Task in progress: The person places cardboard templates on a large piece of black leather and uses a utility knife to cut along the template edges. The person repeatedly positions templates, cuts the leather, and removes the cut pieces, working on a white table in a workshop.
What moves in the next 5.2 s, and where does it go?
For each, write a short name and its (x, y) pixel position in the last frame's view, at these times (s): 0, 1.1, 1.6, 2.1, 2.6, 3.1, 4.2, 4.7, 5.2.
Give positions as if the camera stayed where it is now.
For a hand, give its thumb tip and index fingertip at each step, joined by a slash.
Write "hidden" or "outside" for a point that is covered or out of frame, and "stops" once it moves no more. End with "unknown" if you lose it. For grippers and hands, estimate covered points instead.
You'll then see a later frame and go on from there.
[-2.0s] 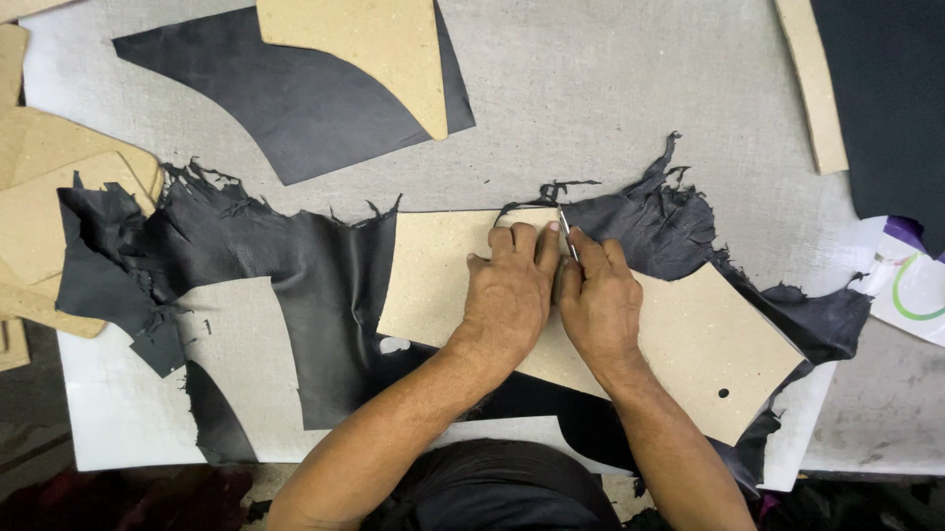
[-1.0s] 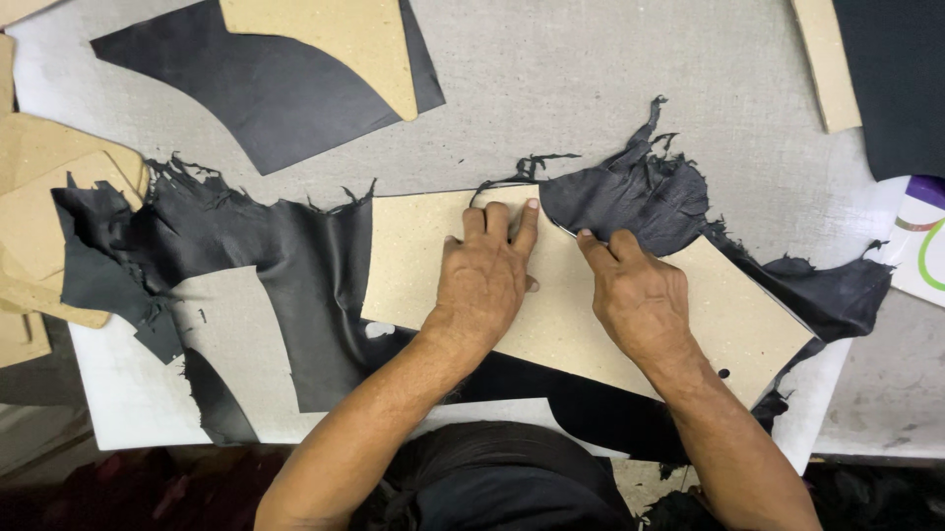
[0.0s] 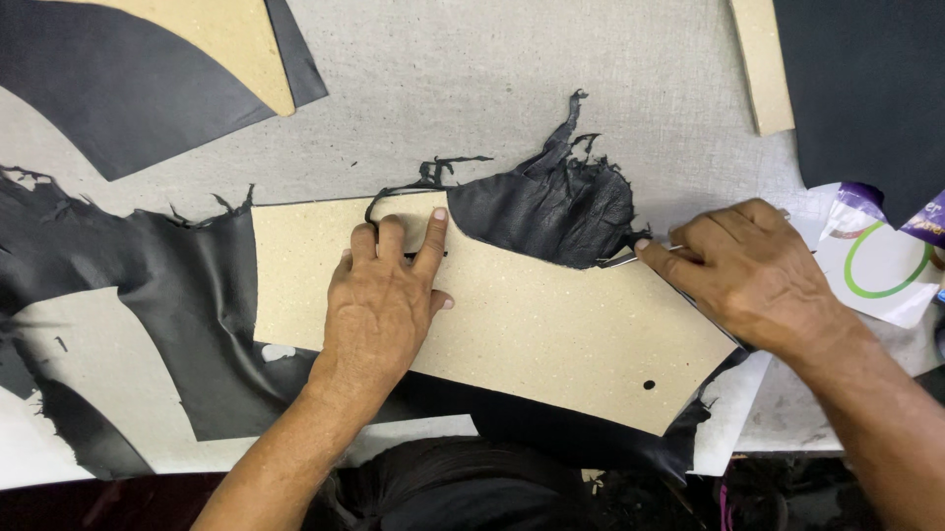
utility knife: (632, 257) (653, 228) (633, 191) (598, 256) (649, 180) (746, 283) outside outside outside
large cardboard yoke template: (499, 313) (501, 316) (504, 314) (504, 314) (504, 316) (499, 333) outside outside outside
rounded ragged leather scrap: (549, 209) (549, 209) (543, 196) (547, 193) (548, 193) (729, 146) stops
left hand: (449, 303)/(443, 217) (451, 294)/(445, 214) (451, 286)/(465, 224) (449, 289)/(464, 229) (453, 282)/(448, 216) (401, 287)/(385, 234) (456, 416)/(507, 402) unknown
right hand: (679, 255)/(642, 246) (639, 240)/(676, 201) (628, 216)/(653, 183) (647, 267)/(612, 255) (628, 224)/(650, 186) (720, 308)/(758, 287) outside outside outside

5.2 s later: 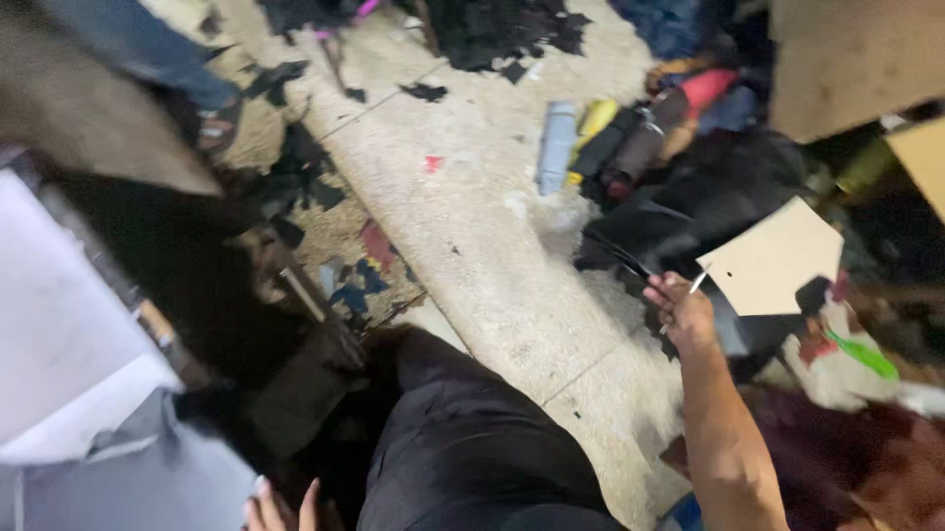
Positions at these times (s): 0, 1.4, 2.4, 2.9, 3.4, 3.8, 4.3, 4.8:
utility knife: (697, 282) (111, 408) (72, 380) (48, 270) (200, 349) (170, 289) (214, 527) outside
ragged black leather hide: (118, 487) outside outside outside outside outside outside outside
long black leather offcut: hidden (3, 453) (36, 452) (45, 292) (71, 303) stops
right hand: (666, 275)/(658, 270) (134, 423)/(129, 413) (101, 403)/(67, 387) (74, 288)/(47, 276) (214, 352)/(209, 334) (200, 297)/(196, 288) (223, 529)/(197, 528) outside

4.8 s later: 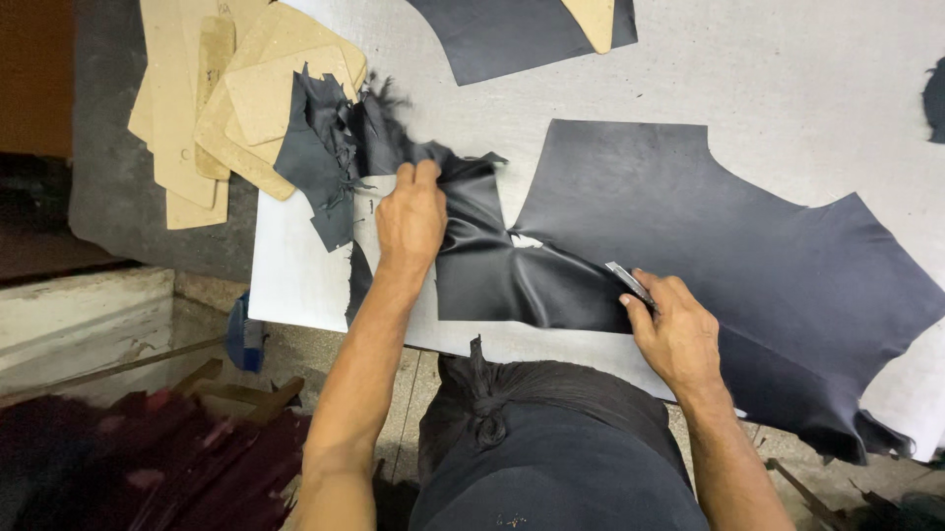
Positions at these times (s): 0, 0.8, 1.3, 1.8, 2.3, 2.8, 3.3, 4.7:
utility knife: (632, 285) (533, 241) (524, 247) (637, 287) (835, 395) (699, 327) (683, 318) (773, 368)
ragged black leather hide: (465, 214) (483, 282) (474, 289) (464, 302) (446, 289) (428, 283) stops
black leather yoke panel: (723, 243) (723, 243) (723, 243) (723, 243) (696, 242) (695, 244) (690, 244) (683, 243)
left hand: (438, 185)/(439, 174) (507, 238)/(498, 219) (508, 247)/(498, 229) (489, 294)/(483, 271) (653, 299)/(657, 283) (635, 340)/(719, 272) (632, 343)/(715, 273) (636, 342)/(710, 274)
right hand: (626, 298)/(639, 272) (567, 269)/(550, 241) (556, 275)/(535, 245) (654, 310)/(646, 291) (830, 410)/(851, 392) (731, 357)/(720, 331) (710, 352)/(698, 318) (805, 397)/(789, 367)

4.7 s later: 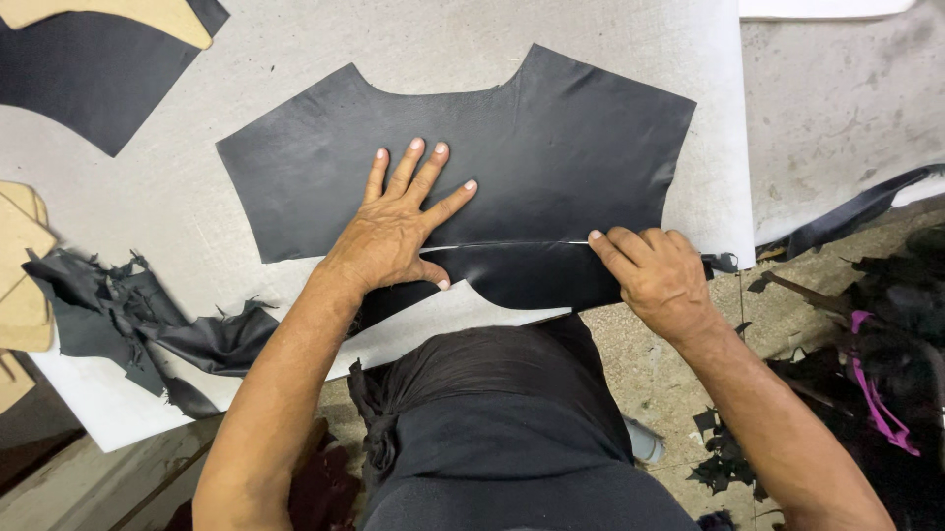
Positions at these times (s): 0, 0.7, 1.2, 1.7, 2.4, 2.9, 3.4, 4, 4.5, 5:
utility knife: (586, 242) (710, 258) (654, 181) (701, 180) (674, 181) (636, 175) outside (434, 173) (491, 233) (522, 275)
ragged black leather hide: (236, 339) (236, 339) (236, 339) (236, 339) (236, 339) (236, 339) (236, 339) (236, 339) (233, 323) (248, 198)
black leather yoke panel: (455, 165) (458, 168) (457, 163) (491, 162) (556, 150) (549, 157) outside hidden hidden hidden
left hand: (450, 287)/(478, 188) (400, 229)/(382, 167) (273, 195)/(248, 191) (337, 182)/(329, 152) (608, 212)/(615, 152) (454, 166)/(444, 162) outside (107, 359)/(108, 360) (161, 280)/(173, 307) (32, 76)/(51, 87)
right hand: (626, 254)/(597, 234) (709, 250)/(717, 228) (638, 190)/(661, 182) (654, 191)/(659, 192) (646, 191)/(640, 198) (607, 185)/(610, 166) outside (441, 190)/(450, 171) (474, 281)/(484, 229) (525, 283)/(528, 277)

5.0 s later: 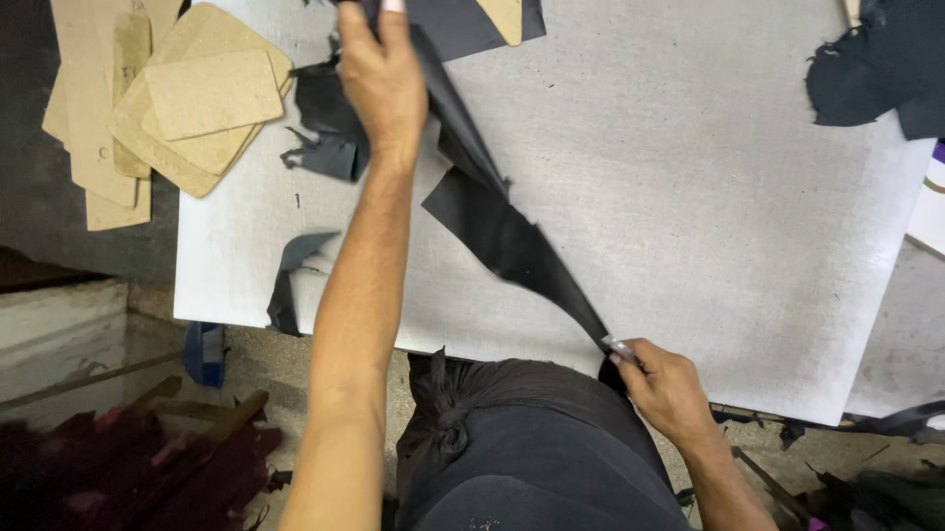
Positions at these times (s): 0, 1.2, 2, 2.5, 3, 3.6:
utility knife: (620, 350) (695, 418) hidden hidden (910, 241) outside
ragged black leather hide: (465, 177) (512, 172) (525, 161) (558, 92) (504, 209) (488, 207)
left hand: (395, 10)/(385, 21) (501, 180)/(474, 161) (509, 132)/(494, 142) (490, 59)/outside (485, 233)/(470, 204) (626, 288)/(602, 211)
right hand: (624, 358)/(621, 354) (666, 394)/(705, 383) (779, 454)/(783, 457) unknown

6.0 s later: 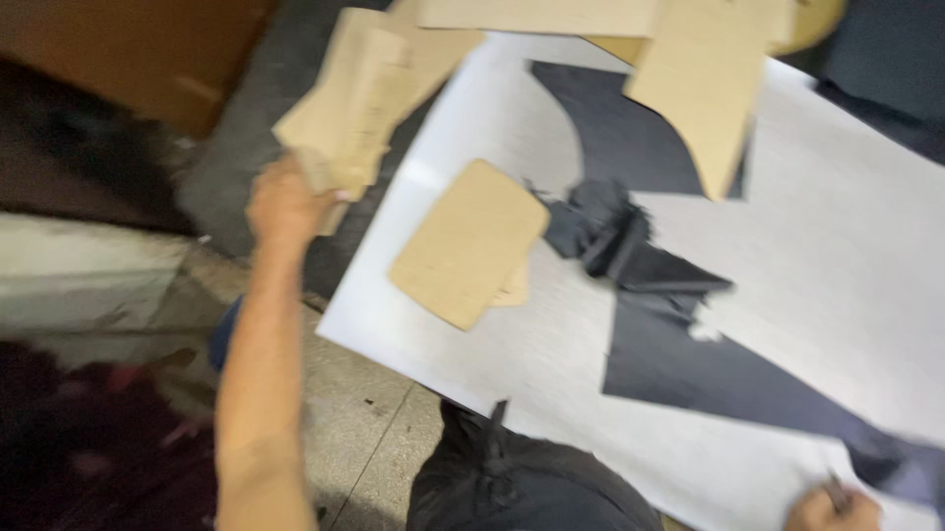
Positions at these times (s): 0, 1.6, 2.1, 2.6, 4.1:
utility knife: (837, 493) hidden hidden hidden (777, 498)
labelled cardboard template with narrow neck: (354, 96) (501, 259) stops
wide angled cardboard template: (428, 52) (358, 65) (345, 83) stops
narrow cardboard strip template: hidden (346, 157) (346, 162) (335, 222) (658, 434)
darker round-ended cardboard strip: (376, 125) (416, 131) stops
left hand: (350, 196)/(290, 149) (301, 138)/(298, 112) (322, 190)/(263, 148) (331, 290)/(284, 245) (576, 419)/(581, 418)

